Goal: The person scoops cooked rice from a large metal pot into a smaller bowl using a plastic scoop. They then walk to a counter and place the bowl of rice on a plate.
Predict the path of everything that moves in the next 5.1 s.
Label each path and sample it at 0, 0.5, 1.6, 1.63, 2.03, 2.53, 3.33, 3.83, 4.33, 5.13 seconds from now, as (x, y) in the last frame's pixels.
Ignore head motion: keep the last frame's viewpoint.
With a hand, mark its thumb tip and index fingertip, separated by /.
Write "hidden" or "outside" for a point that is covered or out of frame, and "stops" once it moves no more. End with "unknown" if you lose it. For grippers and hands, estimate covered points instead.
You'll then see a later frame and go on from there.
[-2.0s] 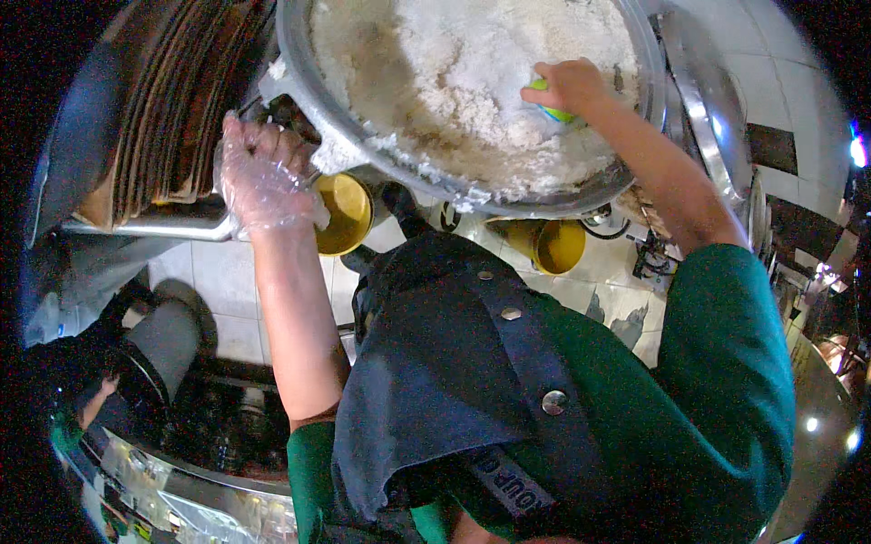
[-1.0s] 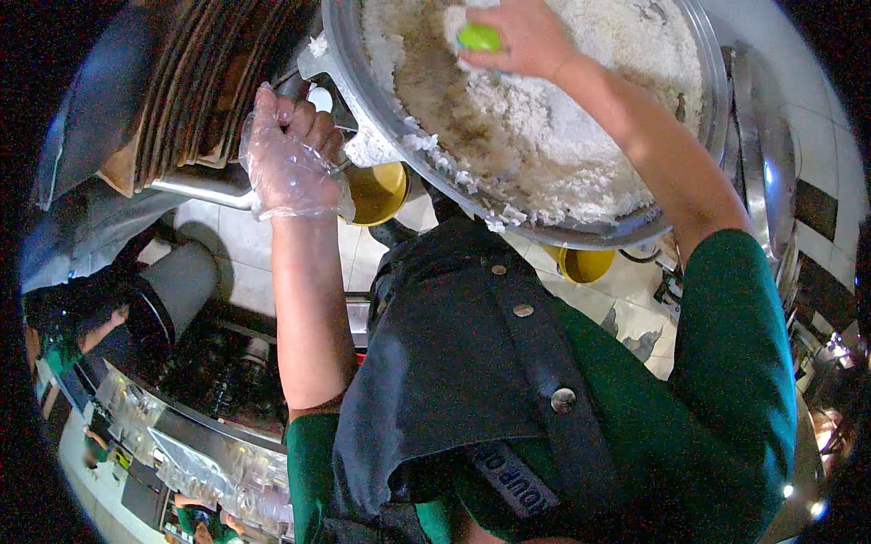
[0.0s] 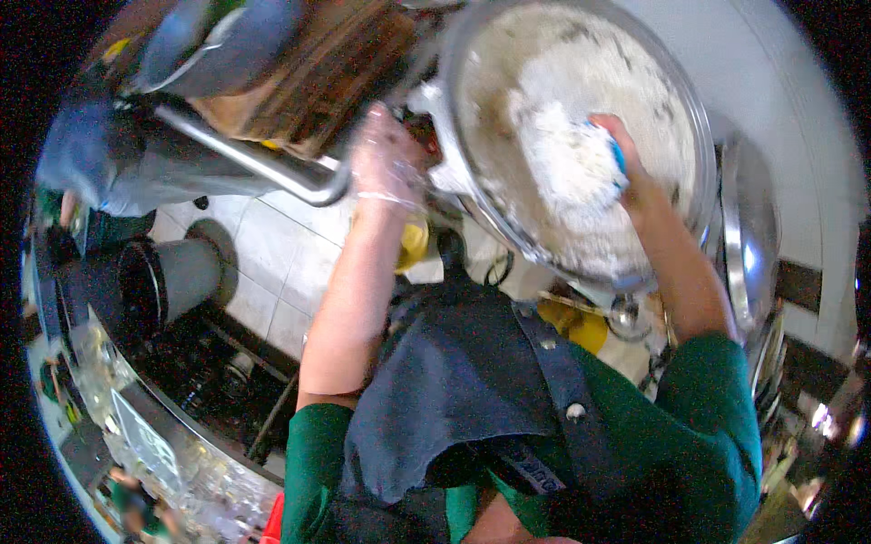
green and blue plastic scoop cup: (599, 163) hidden (529, 197) (537, 204) (519, 56) (491, 91) (621, 156) (620, 132) (617, 216) (559, 200)
large metal rice pot: (574, 139) (547, 137) (594, 137) (595, 137) (591, 135) (588, 134) (591, 133) (587, 136) (557, 131) (545, 130)
left hand: (378, 107)/(388, 132) (387, 106)/(400, 127) (368, 110)/(379, 136) (369, 109)/(379, 136) (370, 105)/(379, 135) (370, 106)/(379, 137) (362, 111)/(375, 140) (364, 113)/(374, 144) (370, 108)/(380, 143) (374, 102)/(384, 133)

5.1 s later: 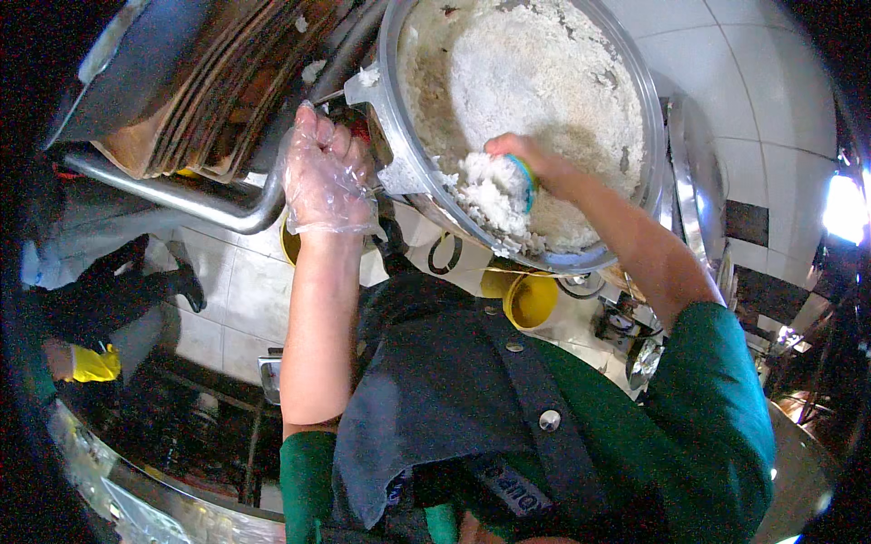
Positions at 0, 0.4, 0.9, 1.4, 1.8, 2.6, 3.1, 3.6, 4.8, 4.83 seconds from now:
green and blue plastic scoop cup: (512, 182) (522, 167) (491, 202) (548, 167) (454, 140) (521, 174) (611, 76) (220, 434) outside outside
large metal rice pot: (520, 122) (533, 121) (535, 131) (556, 118) (550, 126) (537, 119) (532, 140) (532, 140) hidden hidden
left hand: (301, 105)/(317, 140) (299, 107)/(317, 146) (300, 106)/(318, 141) (298, 107)/(314, 149) (292, 115)/(311, 152) (343, 117)/(349, 117) (329, 264)/(313, 244) (273, 428)/(277, 420) (427, 387)/(427, 378) (434, 380)/(433, 371)
right hand: (501, 166)/(484, 154) (511, 168)/(531, 157) (460, 187)/(472, 179) (538, 117)/(511, 130) (444, 155)/(461, 132) (506, 135)/(488, 155) (640, 57)/(603, 35) (177, 414)/(167, 426) outside outside

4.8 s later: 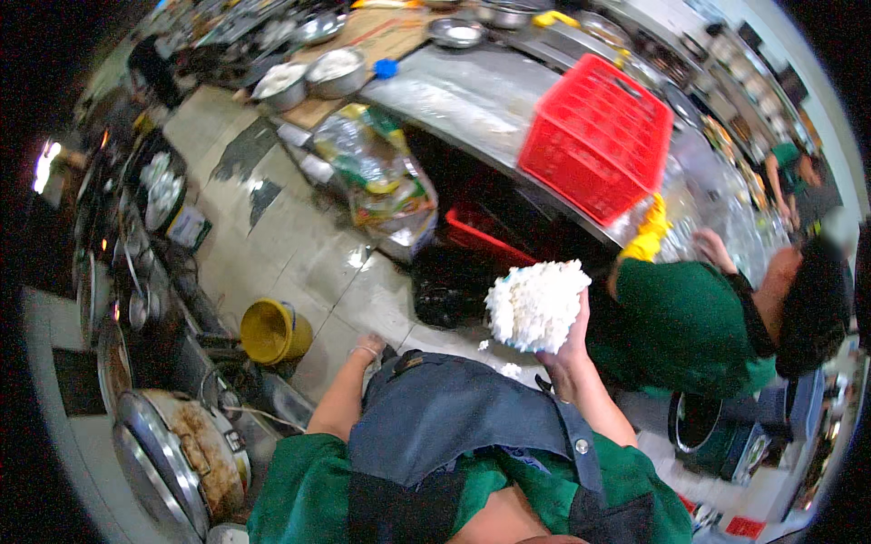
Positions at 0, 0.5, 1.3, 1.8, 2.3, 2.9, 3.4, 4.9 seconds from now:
green and blue plastic scoop cup: (536, 314) (386, 155) (195, 117) (195, 77) (222, 50) (283, 7) outside outside
left hand: (384, 341)/(384, 342) (307, 318)/(307, 319) (234, 277)/(233, 281) (173, 63)/(180, 62) (212, 41)/(214, 34) (259, 6)/outside outside outside
right hand: (583, 268)/(538, 260) (409, 124)/(383, 120) (203, 96)/(193, 107) (202, 62)/(200, 68) (224, 40)/(226, 45) (279, 8)/(281, 11) outside outside

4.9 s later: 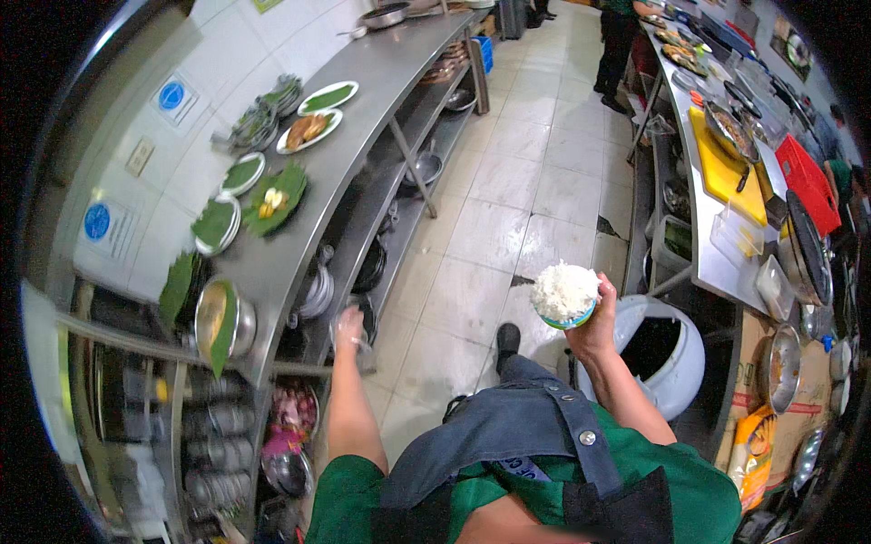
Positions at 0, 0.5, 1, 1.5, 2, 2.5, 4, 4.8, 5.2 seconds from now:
green and blue plastic scoop cup: (566, 301) (526, 88) (531, 40) (520, 4) outside outside outside outside outside
left hand: (361, 318)/(358, 315) (409, 299)/(407, 304) (444, 131)/(443, 135) (474, 51)/(474, 55) outside/(497, 0) outside outside outside outside
right hand: (603, 276)/(578, 269) (553, 75)/(534, 74) (550, 30)/(540, 32) outside/(528, 1) outside outside outside outside outside

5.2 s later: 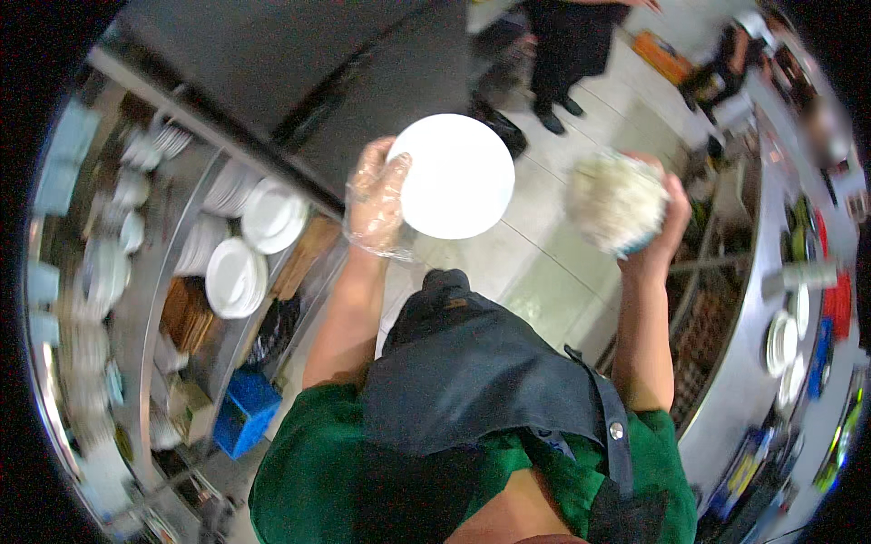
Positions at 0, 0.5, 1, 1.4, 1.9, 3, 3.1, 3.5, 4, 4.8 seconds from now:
green and blue plastic scoop cup: (619, 207) (655, 149) (724, 117) (755, 98) (757, 59) (790, 106) (791, 108) (791, 136) (810, 142) (820, 161)
small white plate: (450, 175) (651, 143) (723, 120) (755, 106) (754, 63) (760, 54) (764, 56) (794, 76) (799, 88) hidden
left hand: (397, 155)/(398, 145) (634, 131)/(638, 140) (709, 117)/(710, 120) (742, 94)/(743, 97) (746, 61)/(745, 64) (755, 44)/(756, 47) (760, 47)/(760, 50) (788, 68)/(790, 72) (794, 81)/(796, 84) (813, 108)/(813, 107)
right hand: (665, 185)/(632, 160) (643, 155)/(659, 139) (716, 114)/(727, 116) (752, 98)/(757, 98) (755, 61)/(761, 59) (799, 111)/(794, 107) (800, 115)/(796, 111) (800, 140)/(797, 142) (818, 147)/(815, 145) (825, 168)/(822, 167)

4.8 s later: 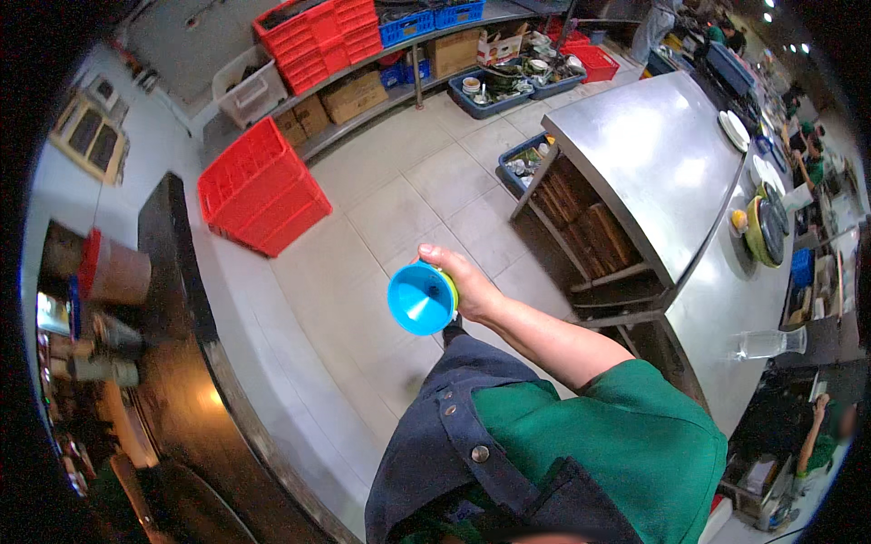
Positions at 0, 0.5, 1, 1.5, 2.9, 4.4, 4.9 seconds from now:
green and blue plastic scoop cup: (422, 298) (387, 132) (472, 63) (569, 48) (639, 68) (684, 33) (675, 36)
left hand: (171, 530)/(165, 526) (212, 219)/(201, 218) (345, 37)/(340, 33) (423, 63)/(422, 65) (525, 50)/(522, 50) (603, 17)/(602, 18) (646, 31)/(645, 34)
right hand: (423, 250)/(417, 270) (389, 99)/(377, 121) (487, 49)/(477, 61) (583, 40)/(579, 51) (640, 60)/(641, 72) (691, 33)/(686, 35) (682, 37)/(678, 40)

